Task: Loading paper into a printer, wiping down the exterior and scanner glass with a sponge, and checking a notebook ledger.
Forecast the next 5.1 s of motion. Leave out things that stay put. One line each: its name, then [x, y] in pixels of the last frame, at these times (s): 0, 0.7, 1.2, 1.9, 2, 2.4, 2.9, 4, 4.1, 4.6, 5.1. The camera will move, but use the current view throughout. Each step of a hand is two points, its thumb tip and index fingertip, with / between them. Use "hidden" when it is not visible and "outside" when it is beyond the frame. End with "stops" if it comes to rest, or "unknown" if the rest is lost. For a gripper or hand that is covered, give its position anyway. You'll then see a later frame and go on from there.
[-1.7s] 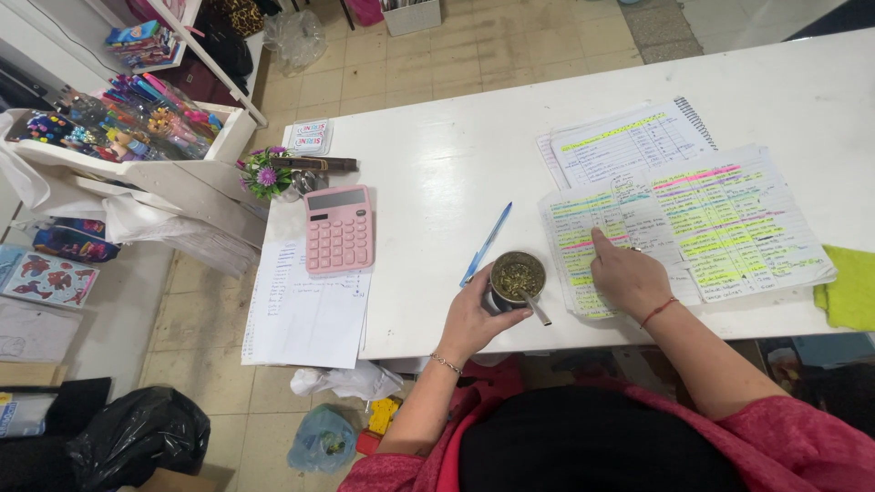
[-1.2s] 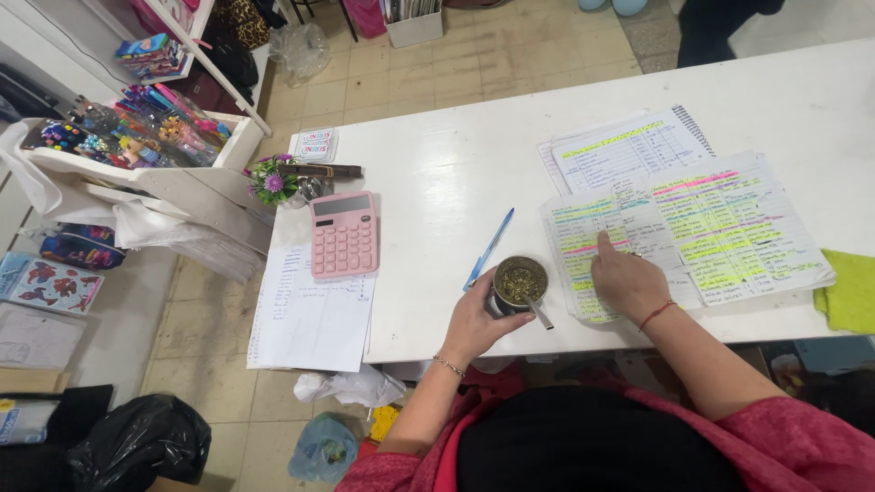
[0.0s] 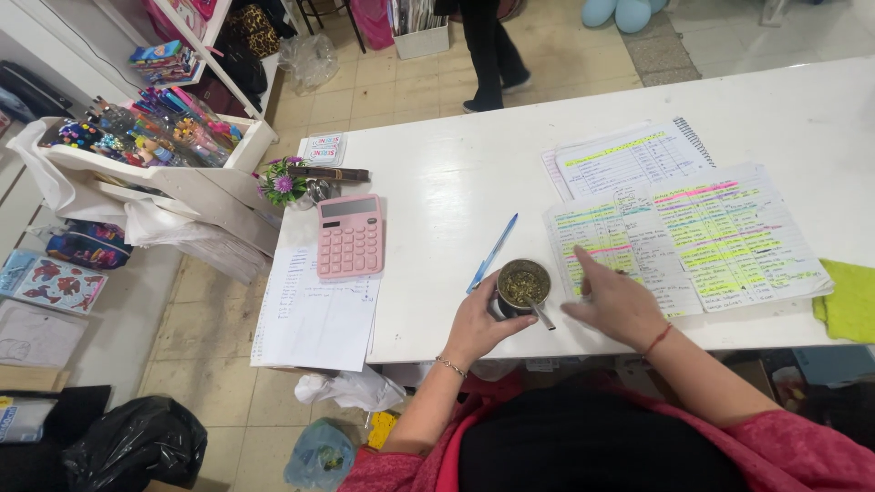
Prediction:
metal mate cup with straw: [522, 288] [527, 295] [550, 289] [587, 371] [591, 388] [600, 404] [609, 401] [584, 351] [569, 321] [526, 280] [523, 278]
left hand: [537, 322]/[509, 270] [539, 332]/[517, 278] [492, 313]/[491, 259] [503, 292]/[508, 276] [504, 293]/[508, 276] [507, 295]/[508, 278] [509, 295]/[508, 278] [508, 296]/[507, 278] [505, 293]/[507, 275] [522, 315]/[503, 264] [522, 311]/[501, 266]
right hand: [559, 307]/[581, 250] [517, 333]/[531, 281] [523, 330]/[545, 267] [565, 411]/[563, 315] [569, 406]/[566, 320] [577, 386]/[569, 334] [587, 382]/[578, 335] [558, 389]/[565, 293] [543, 367]/[558, 277] [513, 317]/[531, 268] [509, 314]/[532, 265]

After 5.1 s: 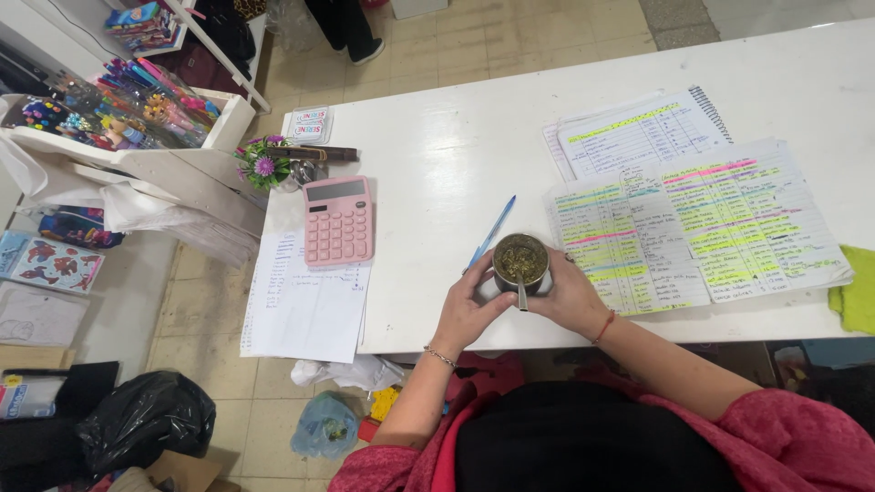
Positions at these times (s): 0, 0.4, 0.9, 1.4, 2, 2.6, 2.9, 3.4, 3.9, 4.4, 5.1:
left hand: [519, 299]/[497, 251] [517, 299]/[495, 253] [519, 300]/[496, 253] [520, 299]/[495, 253] [519, 299]/[496, 253] [521, 299]/[495, 252] [521, 298]/[494, 253] [521, 297]/[494, 253] [519, 314]/[483, 286] [584, 330]/[575, 316] [600, 277]/[583, 248]
right hand: [505, 302]/[530, 250] [504, 302]/[528, 250] [506, 302]/[528, 253] [504, 301]/[526, 256] [507, 303]/[526, 250] [524, 318]/[538, 254] [569, 336]/[575, 273] [588, 330]/[582, 279] [600, 311]/[597, 290] [627, 284]/[609, 270] [676, 321]/[664, 281]

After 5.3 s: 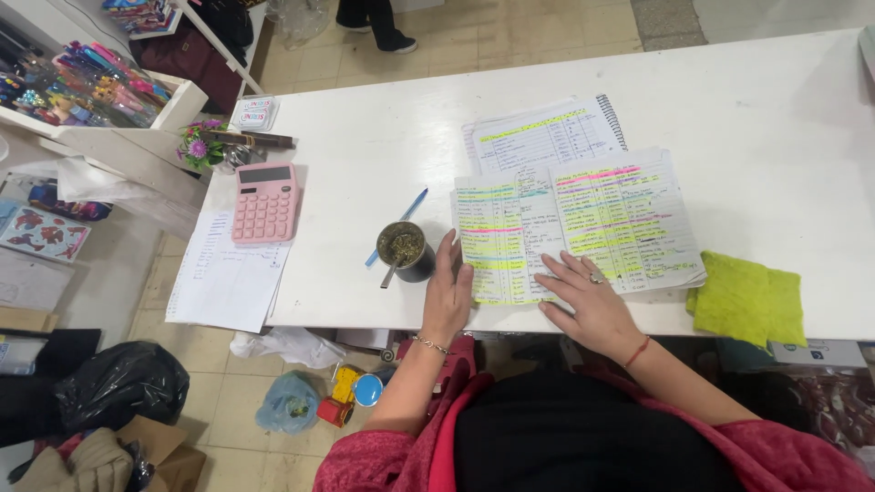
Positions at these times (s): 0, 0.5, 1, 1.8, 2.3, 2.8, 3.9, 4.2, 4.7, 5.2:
left hand: [467, 263]/[455, 231] [470, 262]/[470, 246] [464, 262]/[470, 243] [469, 266]/[471, 248] [472, 267]/[475, 251] [476, 267]/[479, 255] [476, 268]/[481, 258] [477, 268]/[480, 256] [470, 266]/[474, 243] [472, 265]/[483, 242]
right hand: [540, 307]/[533, 277] [531, 301]/[534, 278] [496, 246]/[503, 223] [495, 244]/[512, 224] [496, 246]/[506, 225] [497, 243]/[502, 225] [501, 247]/[505, 229] [500, 248]/[504, 230] [501, 250]/[504, 230] [493, 244]/[505, 223]

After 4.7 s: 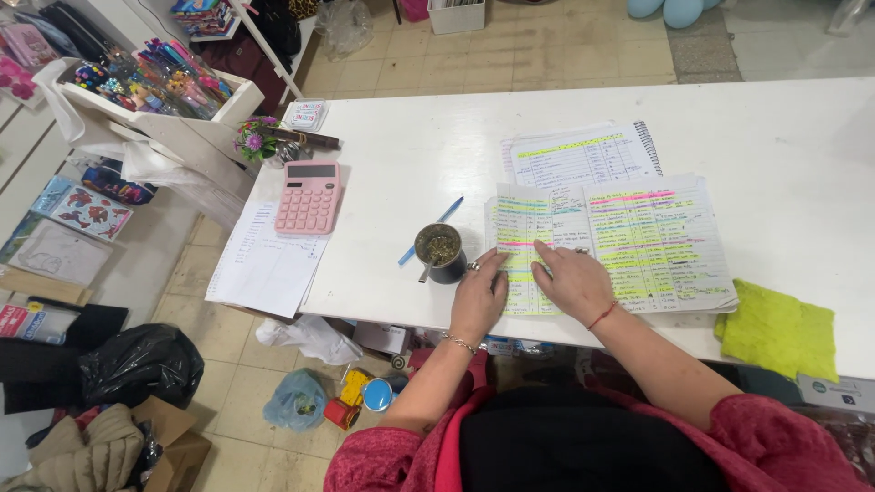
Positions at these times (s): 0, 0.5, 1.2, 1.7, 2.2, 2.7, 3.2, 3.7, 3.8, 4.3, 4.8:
left hand: [502, 278]/[507, 256] [504, 277]/[517, 255] [522, 287]/[524, 265] stops
right hand: [534, 264]/[537, 246] [527, 258]/[539, 239] [529, 259]/[556, 239] [525, 258]/[548, 239] [523, 256]/[540, 238] stops

